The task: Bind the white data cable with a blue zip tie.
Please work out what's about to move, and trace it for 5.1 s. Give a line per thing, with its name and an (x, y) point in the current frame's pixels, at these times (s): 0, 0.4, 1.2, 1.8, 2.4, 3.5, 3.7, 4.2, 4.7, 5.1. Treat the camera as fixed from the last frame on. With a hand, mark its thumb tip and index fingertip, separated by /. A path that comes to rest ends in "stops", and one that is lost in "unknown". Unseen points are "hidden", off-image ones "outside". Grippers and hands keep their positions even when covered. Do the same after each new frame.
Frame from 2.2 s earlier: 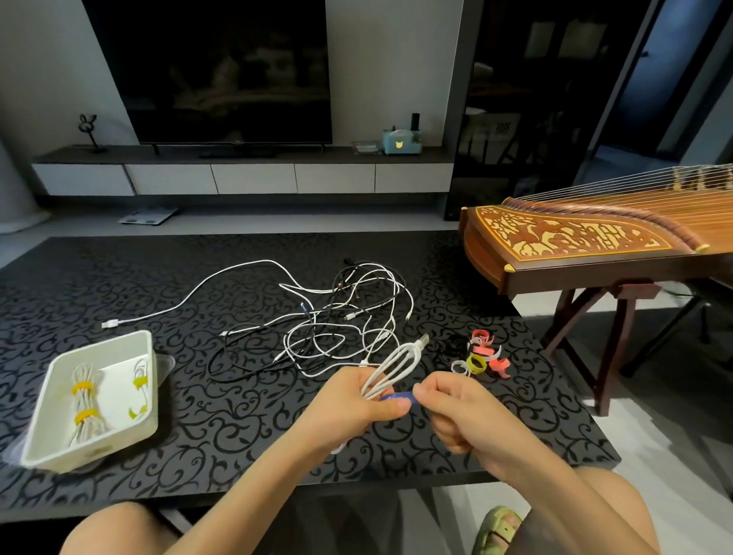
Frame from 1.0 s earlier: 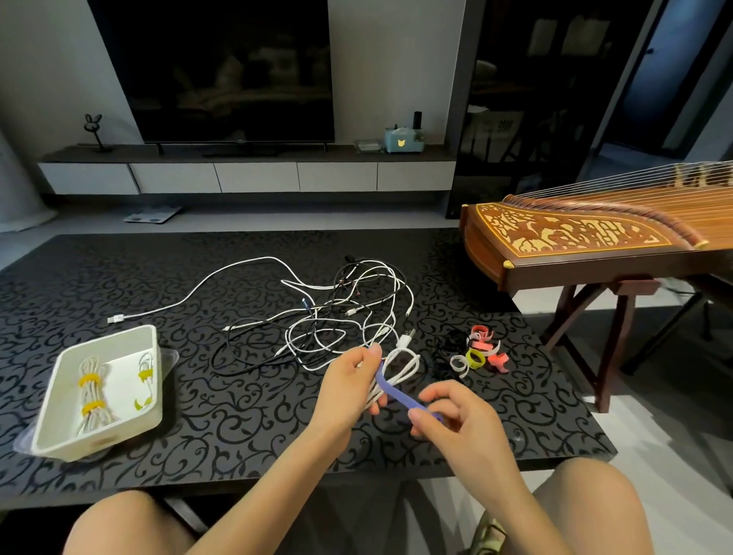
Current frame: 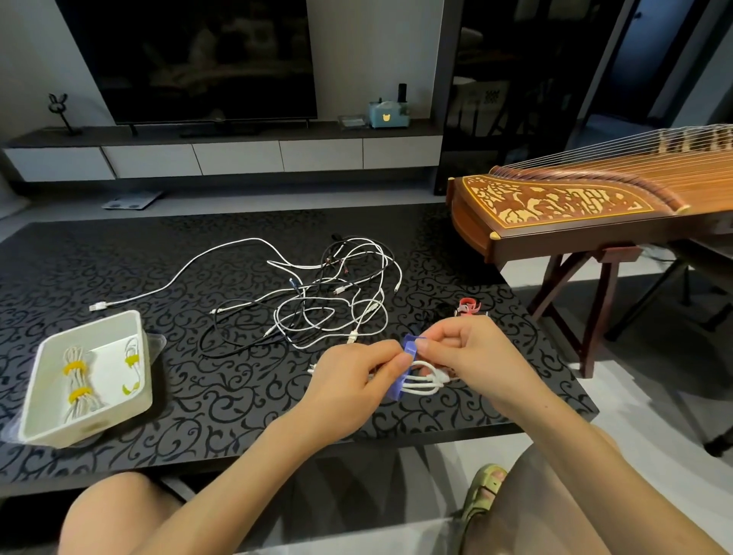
folded white USB cable: (401, 379) (399, 382) (410, 370) (431, 343) (451, 319) (400, 372) (402, 356) (402, 341) (376, 325) (395, 317)
blue cable tie: (403, 364) (402, 363) (409, 329) (426, 313) (443, 308) hidden hidden (387, 326) (399, 307) (393, 331)
left hand: (406, 351)/(390, 389) (404, 350)/(388, 381) (400, 361)/(379, 384) (424, 339)/(420, 341) (427, 314)/(433, 327) (385, 368)/(393, 371) (391, 358)/(391, 367) (393, 322)/(383, 342) (391, 305)/(394, 314) (379, 319)/(381, 328)
right hand: (411, 340)/(412, 355) (415, 339)/(402, 353) (418, 266)/(421, 282) (432, 265)/(430, 283) (452, 281)/(454, 282) unknown

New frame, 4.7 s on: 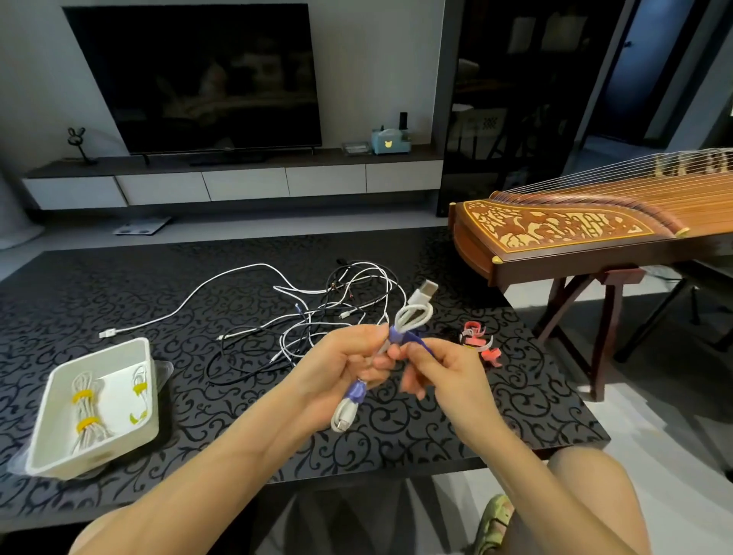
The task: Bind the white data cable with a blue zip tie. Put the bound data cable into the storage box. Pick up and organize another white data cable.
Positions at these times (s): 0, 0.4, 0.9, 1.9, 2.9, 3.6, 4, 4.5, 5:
folded white USB cable: (381, 355) (400, 346) (404, 341) (411, 331) (150, 353) (112, 397) stops
blue cable tie: (404, 336) (398, 360) (399, 351) (401, 335) (148, 352) (108, 392) stops
long off-white data cable: (332, 320) (332, 320) (332, 320) (332, 320) (332, 320) (332, 320) (349, 359) (308, 174) (299, 123)
tangle of white and black cables: (321, 312) (321, 312) (321, 312) (321, 312) (321, 312) (321, 312) (321, 312) (321, 298) (304, 274)
left hand: (396, 335)/(399, 344) (385, 347)/(387, 357) (400, 357)/(379, 371) (394, 332)/(392, 349) (149, 356)/(151, 364) (273, 361)/(278, 355) (332, 380)/(335, 361) (296, 233)/(299, 251) (221, 21)/(241, 51)
right hand: (408, 344)/(394, 358) (400, 375)/(390, 409) (401, 334)/(383, 360) (405, 340)/(396, 368) (268, 369)/(272, 353) (440, 370)/(444, 359) (377, 345)/(384, 343) (328, 80)/(310, 82) (360, 172)/(359, 195)

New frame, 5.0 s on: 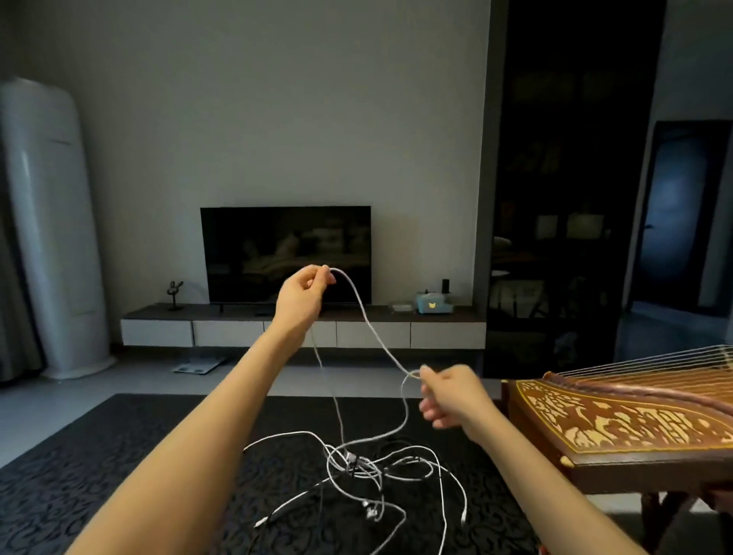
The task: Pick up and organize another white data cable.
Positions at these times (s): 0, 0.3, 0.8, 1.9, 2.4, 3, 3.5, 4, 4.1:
long off-white data cable: (372, 330) (410, 318) (370, 304) (365, 392) (398, 363) (363, 379) (345, 475) (325, 504) (322, 512)
tangle of white and black cables: (361, 471) (354, 491) (351, 520) outside stops
left hand: (327, 266)/(337, 283) (398, 298)/(381, 312) (351, 395)/(350, 413) (358, 392)/(366, 406) (319, 390)/(315, 403) (316, 394)/(317, 438) (344, 420)/(360, 451) (295, 363)/(291, 386) (337, 385)/(327, 410)
right hand: (421, 370)/(419, 393) (405, 313)/(418, 290) (419, 244)/(399, 258) (371, 385)/(363, 401) (397, 360)/(383, 369) (382, 385)/(367, 391) (342, 460)/(338, 499) (376, 512)/(363, 528) (366, 472)/(357, 487)

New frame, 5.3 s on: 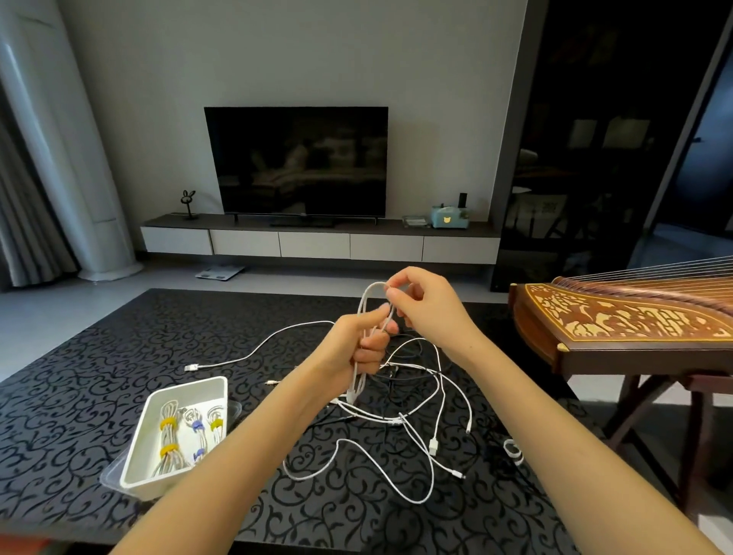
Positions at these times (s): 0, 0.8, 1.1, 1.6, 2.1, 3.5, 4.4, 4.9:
long off-white data cable: (365, 340) (284, 297) (340, 325) (357, 342) (366, 338) (362, 328) (333, 336) (348, 350)
left hand: (394, 308)/(396, 330) (302, 239)/(292, 272) (341, 266)/(372, 322) (378, 347)/(391, 340) (393, 310)/(399, 330) (393, 293)/(390, 317) (343, 325)/(337, 322) (361, 335)/(378, 333)
right hand: (390, 286)/(384, 287) (389, 369)/(380, 387) (378, 295)/(373, 311) (380, 281)/(389, 293) (376, 280)/(384, 288) (401, 282)/(392, 300) (429, 353)/(434, 374) (390, 351)/(391, 366)

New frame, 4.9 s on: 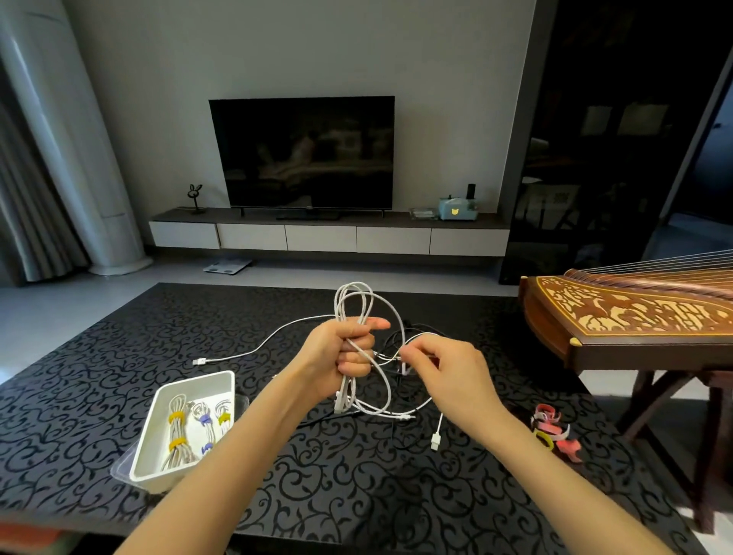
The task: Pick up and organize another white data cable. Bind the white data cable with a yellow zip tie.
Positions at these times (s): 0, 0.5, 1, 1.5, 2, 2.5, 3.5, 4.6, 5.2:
long off-white data cable: (355, 346) (366, 353) (372, 351) (340, 332) (369, 355) (386, 376) (429, 405) (431, 453) (481, 437)
left hand: (368, 331)/(385, 328) (385, 331)/(381, 351) (383, 321)/(402, 339) (358, 293)/(353, 307) (423, 312)/(395, 347) (413, 396)/(407, 390) (448, 424)/(446, 421) (427, 401)/(438, 428) (514, 423)/(497, 427)
right hand: (398, 348)/(399, 362) (396, 335)/(392, 348) (387, 319)/(399, 326) (406, 398)/(390, 419) (403, 390)/(402, 401) (405, 371)/(421, 355) (431, 387)/(436, 401) (552, 511)/(544, 485) (524, 426)/(527, 441)

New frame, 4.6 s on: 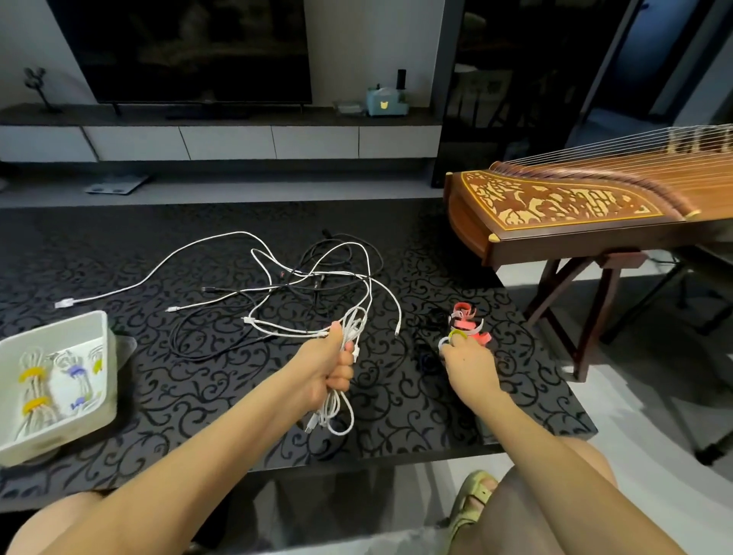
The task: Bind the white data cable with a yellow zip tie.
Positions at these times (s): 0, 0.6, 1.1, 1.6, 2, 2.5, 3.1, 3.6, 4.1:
long off-white data cable: (341, 372) (392, 349) (361, 365) (326, 375) (335, 356) (354, 352) (358, 344) (372, 388) (368, 390)
light grey cable tie: (446, 343) (430, 355) (409, 332) (398, 323) (352, 327) (345, 355) (357, 364) (368, 374) (362, 378)
left hand: (337, 319)/(347, 346) (426, 329)/(408, 337) (386, 334)/(382, 351) (347, 342)/(344, 353) (339, 334)/(343, 366) (344, 323)/(347, 367) (348, 307)/(332, 341) (372, 348)/(348, 382) (371, 353)/(355, 379)
right hand: (463, 399)/(456, 379) (436, 332)/(438, 346) (435, 304)/(431, 312) (408, 334)/(388, 312) (358, 342)/(347, 340) (347, 344)/(346, 366) (367, 387)/(370, 385) (385, 342)/(387, 335) (378, 350)/(373, 353)

